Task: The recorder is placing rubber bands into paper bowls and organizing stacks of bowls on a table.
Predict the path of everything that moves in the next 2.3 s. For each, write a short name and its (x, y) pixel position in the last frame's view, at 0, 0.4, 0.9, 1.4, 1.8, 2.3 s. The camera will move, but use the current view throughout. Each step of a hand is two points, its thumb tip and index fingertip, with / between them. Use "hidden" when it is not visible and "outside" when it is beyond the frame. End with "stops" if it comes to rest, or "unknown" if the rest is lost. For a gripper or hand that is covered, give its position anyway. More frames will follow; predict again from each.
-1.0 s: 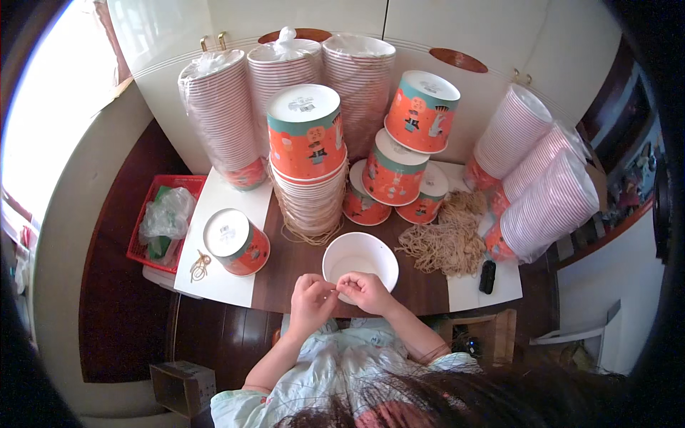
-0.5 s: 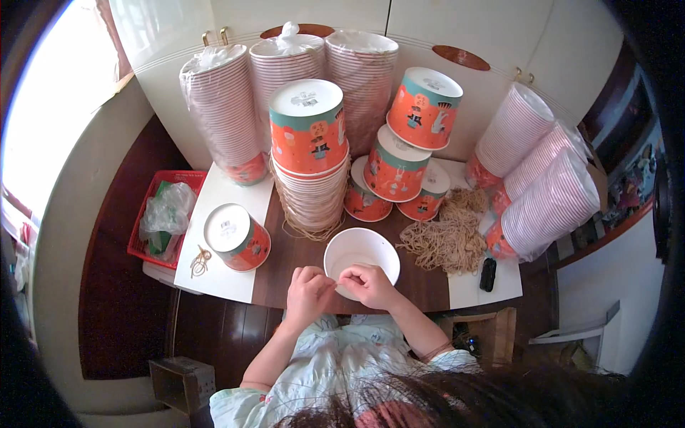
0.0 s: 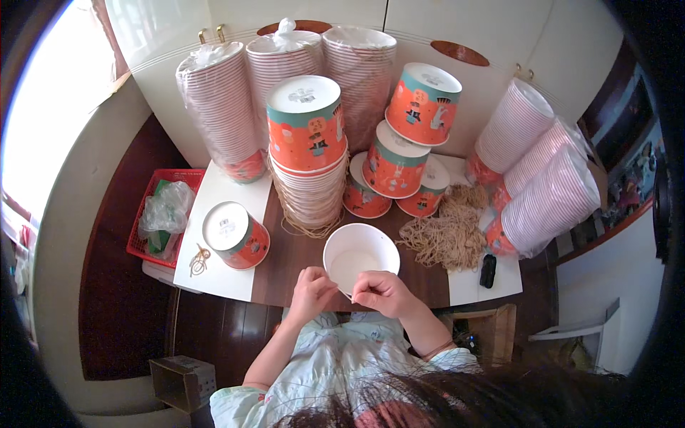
paper bowl with white interior: (362, 258) (362, 258) (362, 258) (362, 258) (363, 259) (378, 267)
piece of tan twine: (346, 294) (346, 297) (348, 294) (403, 273) (401, 307) (409, 297)
left hand: (334, 290)/(333, 285) (336, 289)/(334, 283) (327, 289)/(328, 286) (322, 286)/(322, 284) (356, 234)/(356, 221) (352, 242)/(348, 239)
right hand: (355, 296)/(355, 299) (357, 299)/(356, 302) (363, 301)/(362, 304) (424, 283)/(429, 253) (494, 279)/(493, 269) (416, 266)/(417, 258)

